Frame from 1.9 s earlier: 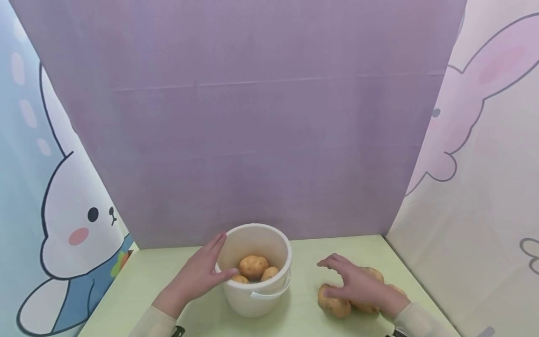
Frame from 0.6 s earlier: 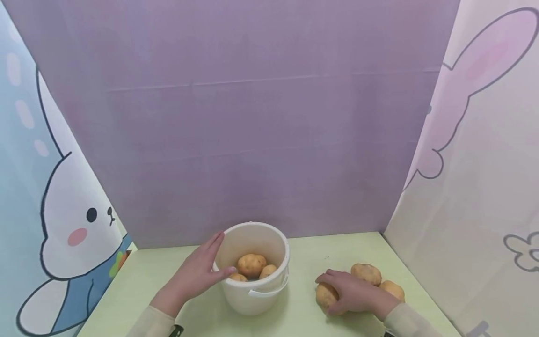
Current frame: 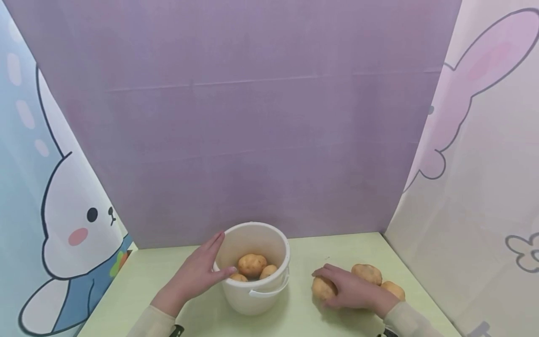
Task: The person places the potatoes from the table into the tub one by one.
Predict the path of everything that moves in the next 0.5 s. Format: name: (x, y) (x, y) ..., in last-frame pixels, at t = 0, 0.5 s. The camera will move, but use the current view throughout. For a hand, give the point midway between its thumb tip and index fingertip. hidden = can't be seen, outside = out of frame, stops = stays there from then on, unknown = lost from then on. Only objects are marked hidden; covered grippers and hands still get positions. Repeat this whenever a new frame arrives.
yellow-brown potato: (327, 290) (325, 279)

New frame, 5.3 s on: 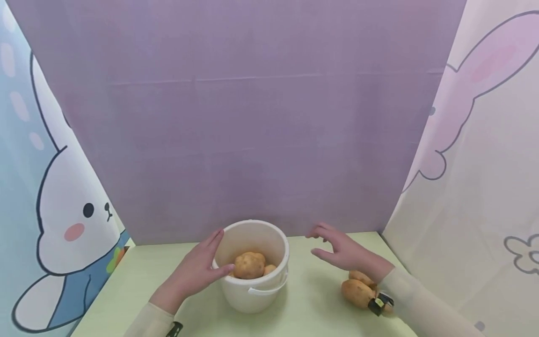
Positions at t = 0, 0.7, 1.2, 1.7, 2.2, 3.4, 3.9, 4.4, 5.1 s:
yellow-brown potato: (358, 293) (358, 293) (358, 293) (355, 293) (352, 294) (307, 239) (279, 229) (261, 229) (263, 252)
right hand: (307, 246) (333, 264) (343, 279) (346, 291) (343, 294) (295, 240) (267, 233) (251, 232) (248, 231)

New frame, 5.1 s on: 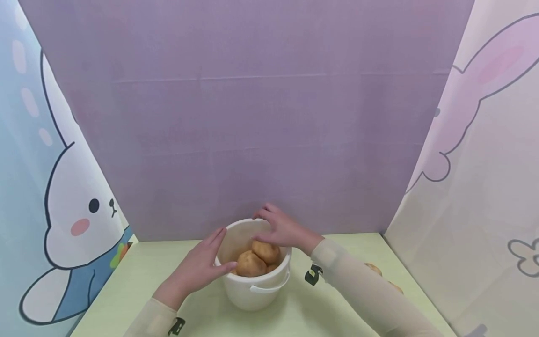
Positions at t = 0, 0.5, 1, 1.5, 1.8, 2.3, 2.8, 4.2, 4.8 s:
yellow-brown potato: (395, 288) (395, 288) (395, 288) (395, 288) (395, 288) (395, 288) (383, 296) (332, 249) (299, 238)
right hand: (251, 230) (271, 229) (317, 244) (361, 259) (372, 272) (379, 282) (378, 293) (327, 246) (291, 235)

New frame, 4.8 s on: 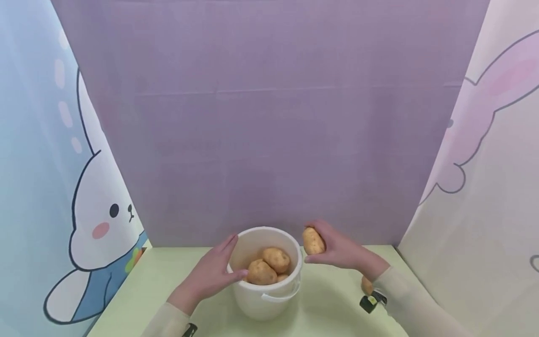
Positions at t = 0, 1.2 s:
yellow-brown potato: (313, 242) (263, 247)
right hand: (302, 243) (251, 250)

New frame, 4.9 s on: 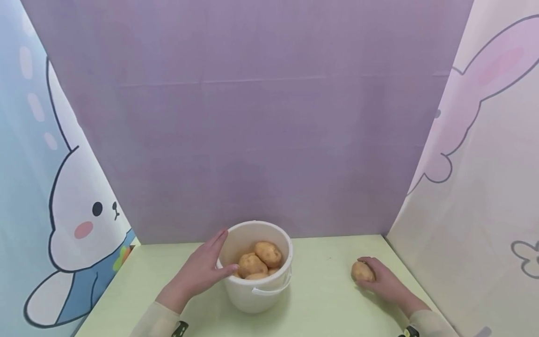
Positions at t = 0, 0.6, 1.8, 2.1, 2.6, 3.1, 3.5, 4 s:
yellow-brown potato: (365, 273) (359, 268) (334, 246) (324, 238) (306, 230) (282, 230) (270, 235) hidden
right hand: (356, 271) (351, 267) (326, 246) (316, 239) (297, 232) (273, 232) (261, 238) unknown

